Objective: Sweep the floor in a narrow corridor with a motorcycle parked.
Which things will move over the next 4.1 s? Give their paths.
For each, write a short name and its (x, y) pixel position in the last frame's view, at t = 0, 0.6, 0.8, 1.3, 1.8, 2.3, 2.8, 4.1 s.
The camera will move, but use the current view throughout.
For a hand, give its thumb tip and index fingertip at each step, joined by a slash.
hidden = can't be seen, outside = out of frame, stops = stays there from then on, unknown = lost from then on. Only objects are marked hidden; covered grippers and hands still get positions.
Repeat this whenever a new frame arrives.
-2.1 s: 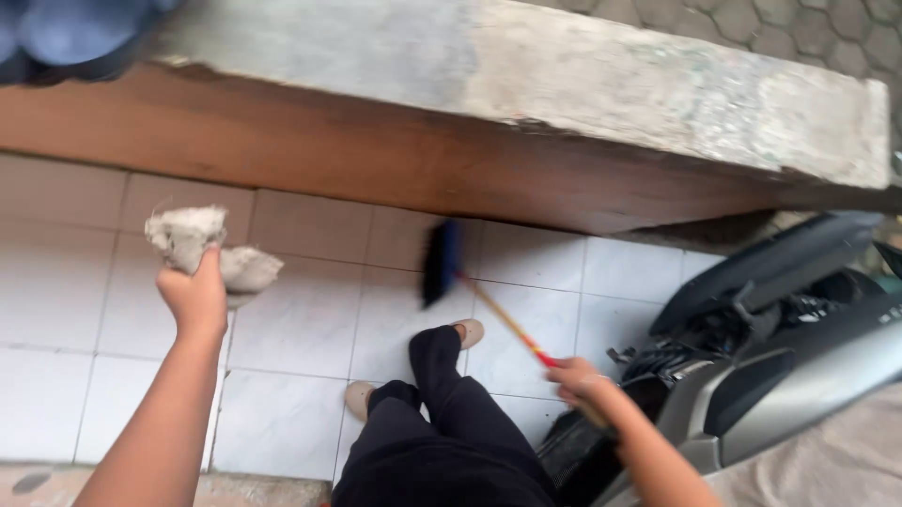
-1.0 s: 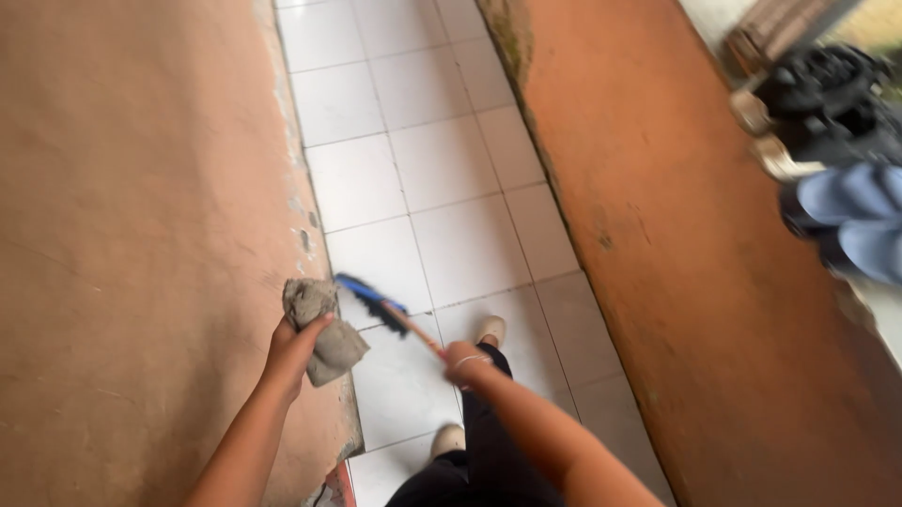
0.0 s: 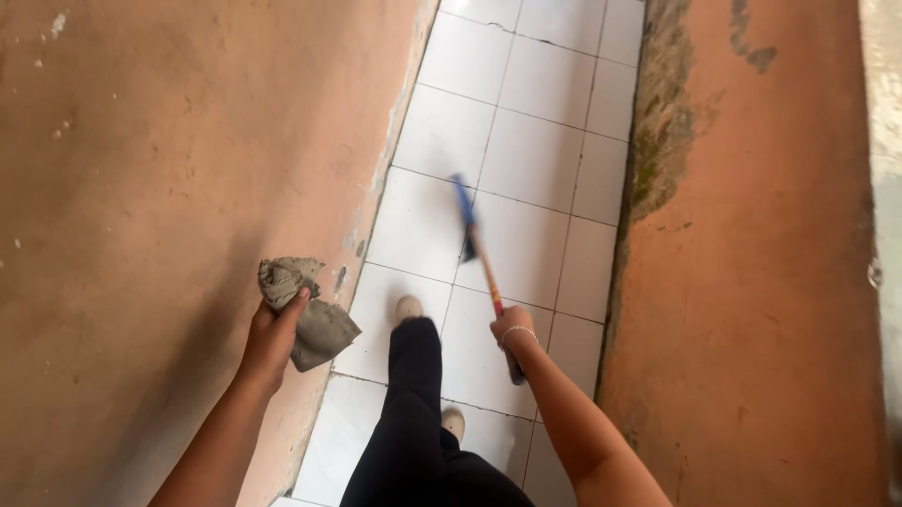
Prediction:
blue broom with red and yellow handle: (486, 268) (482, 168) (518, 131) (474, 87) outside outside outside outside
frayed gray-beige rag: (306, 310) (330, 108) (343, 87) outside outside outside outside outside
left hand: (302, 292)/(301, 282) (330, 86)/(330, 92) (345, 60)/(346, 72) outside outside outside outside outside
right hand: (493, 324)/(494, 324) (491, 222)/(494, 220) (507, 183)/(511, 187) (501, 121)/(510, 128) (488, 33)/(491, 43) (558, 39)/(563, 47) outside outside

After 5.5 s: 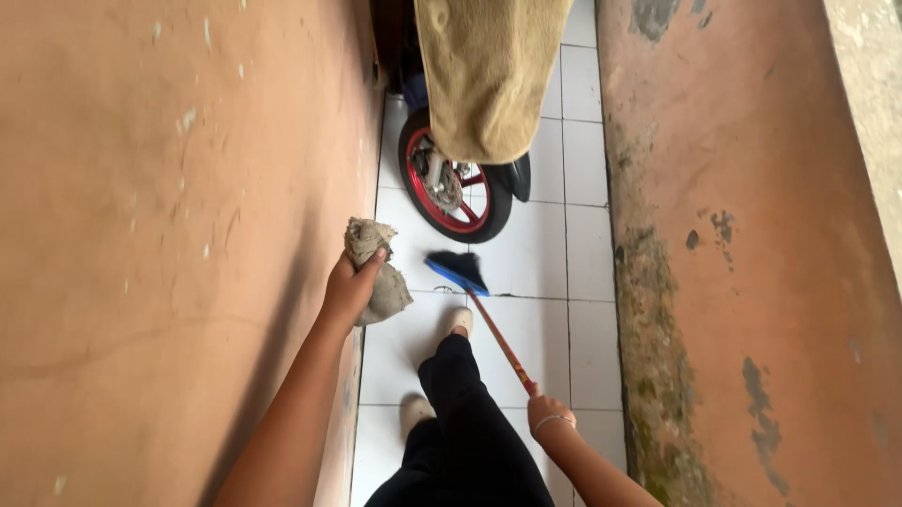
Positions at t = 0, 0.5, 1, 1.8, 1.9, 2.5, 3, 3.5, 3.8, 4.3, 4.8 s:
blue broom with red and yellow handle: (496, 332) (425, 264) (520, 337) (586, 219) (597, 195) (640, 79) (635, 15) outside outside outside outside
frayed gray-beige rag: (378, 270) (354, 318) (364, 329) (570, 151) (596, 132) (641, 5) outside outside outside outside outside
left hand: (383, 251)/(376, 246) (361, 301)/(352, 292) (366, 310)/(359, 302) (585, 136)/(567, 141) (609, 104)/(591, 104) outside outside outside outside outside outside
right hand: (539, 414)/(538, 381) (453, 336)/(454, 334) (585, 395)/(586, 397) (635, 258)/(630, 257) (656, 229)/(653, 227) (692, 120)/(689, 129) (693, 29)/(679, 33) outside outside outside (670, 22)/(664, 34)

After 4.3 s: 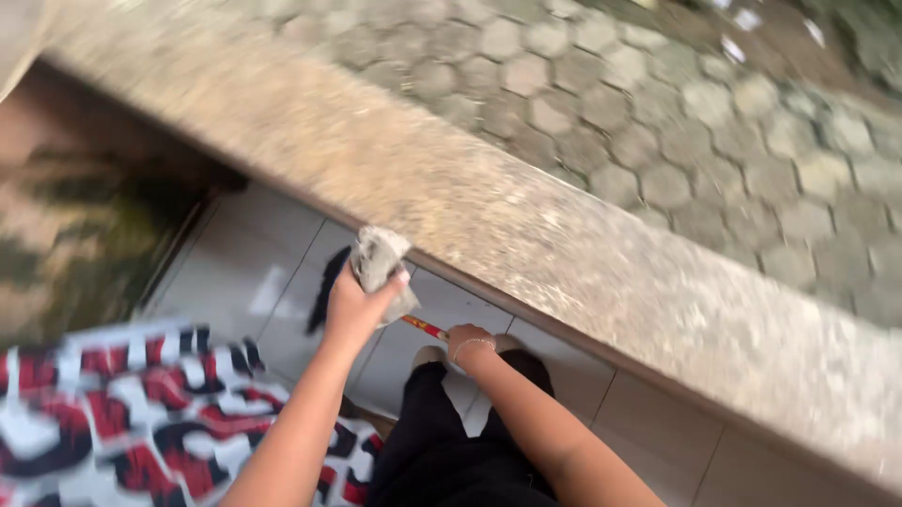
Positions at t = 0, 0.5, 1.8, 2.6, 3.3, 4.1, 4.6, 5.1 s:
blue broom with red and yellow handle: (410, 321) (542, 403) outside outside outside outside outside outside
frayed gray-beige rag: (383, 270) (569, 276) outside outside outside outside outside outside
left hand: (399, 264)/(384, 247) (584, 254)/(585, 264) outside outside outside outside outside outside
right hand: (452, 341)/(455, 338) (614, 496)/(620, 503) outside outside outside outside outside outside

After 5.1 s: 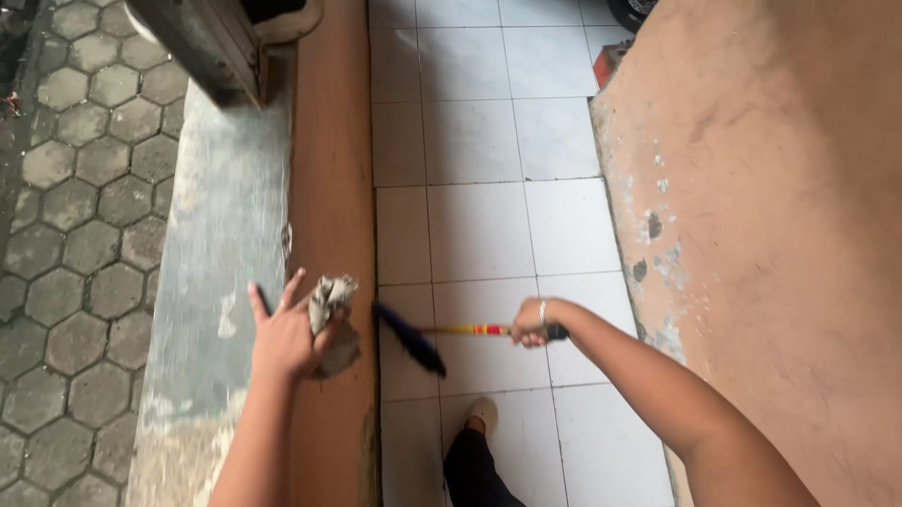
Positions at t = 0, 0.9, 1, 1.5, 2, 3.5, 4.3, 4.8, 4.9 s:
blue broom with red and yellow handle: (458, 330) (634, 332) (627, 333) (456, 105) (576, 100) outside outside outside outside
frayed gray-beige rag: (334, 321) (386, 241) (411, 206) (391, 101) (419, 10) outside outside outside outside
left hand: (340, 311)/(327, 293) (382, 222)/(365, 231) (410, 182)/(389, 187) (387, 76)/(384, 88) outside/(414, 8) outside outside outside outside
right hand: (515, 343)/(519, 344) (608, 370)/(616, 372) (596, 340)/(607, 341) (454, 120)/(456, 122) (580, 154)/(578, 150) outside outside outside outside

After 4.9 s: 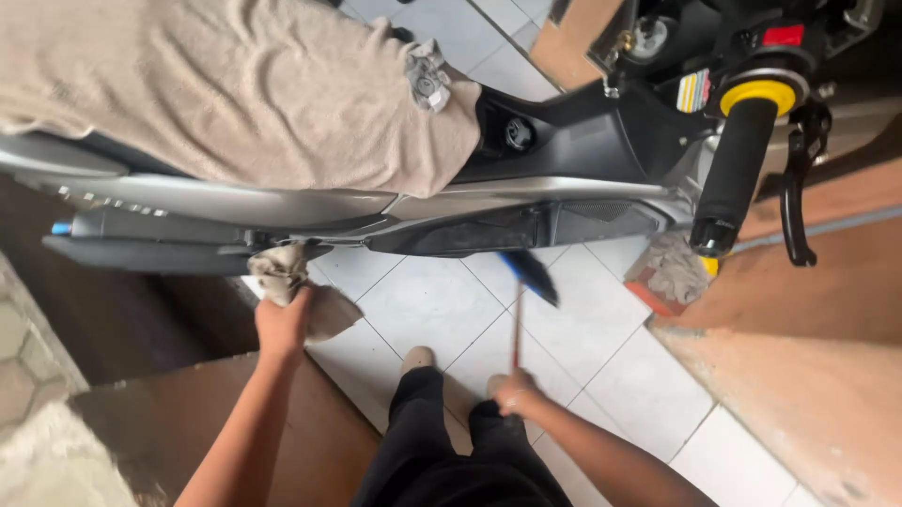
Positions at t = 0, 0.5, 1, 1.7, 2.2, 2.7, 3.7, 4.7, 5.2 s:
blue broom with red and yellow handle: (517, 324) (387, 369) (538, 316) (687, 264) (591, 336) (691, 413) (406, 411) (554, 373) (409, 362)
frayed gray-beige rag: (302, 289) (402, 249) (521, 239) (659, 261) (603, 276) (561, 316) (452, 320) (459, 329) (398, 314)
left hand: (310, 286)/(307, 285) (410, 255)/(406, 245) (535, 226)/(521, 218) (667, 255)/(665, 248) (611, 268)/(605, 269) (569, 309)/(565, 307) (459, 318)/(455, 308) (464, 332)/(458, 316) (397, 311)/(385, 308)
right hand: (505, 397)/(509, 393) (462, 406)/(475, 402) unknown

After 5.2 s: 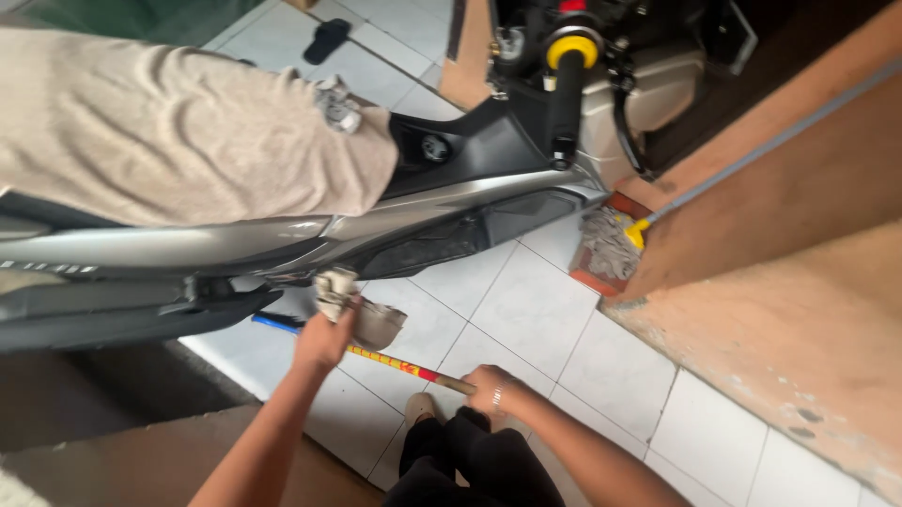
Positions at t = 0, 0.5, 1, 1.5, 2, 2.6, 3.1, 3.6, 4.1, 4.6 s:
blue broom with red and yellow handle: (376, 356) (405, 379) (207, 360) (282, 341) (302, 332) (286, 341) (197, 363) (316, 358) (573, 300) (660, 212)
frayed gray-beige rag: (357, 308) (79, 447) (44, 419) (43, 415) (54, 420) (47, 415) (39, 418) (55, 417) (147, 360) (516, 205)
left hand: (354, 302)/(344, 309) (83, 443)/(51, 435) (37, 420)/(4, 408) (38, 416)/(6, 408) (42, 414)/(14, 407) (36, 410)/(8, 403) (39, 418)/(0, 412) (48, 410)/(6, 408) (208, 336)/(203, 320) (515, 208)/(510, 185)
right hand: (471, 402)/(461, 392) (507, 400)/(483, 380) (293, 378)/(276, 360) (392, 357)/(378, 337) (389, 338)/(371, 324) (386, 354)/(363, 337) (280, 374)/(262, 355) (427, 355)/(407, 340) (671, 326)/(658, 319) (755, 216)/(745, 219)

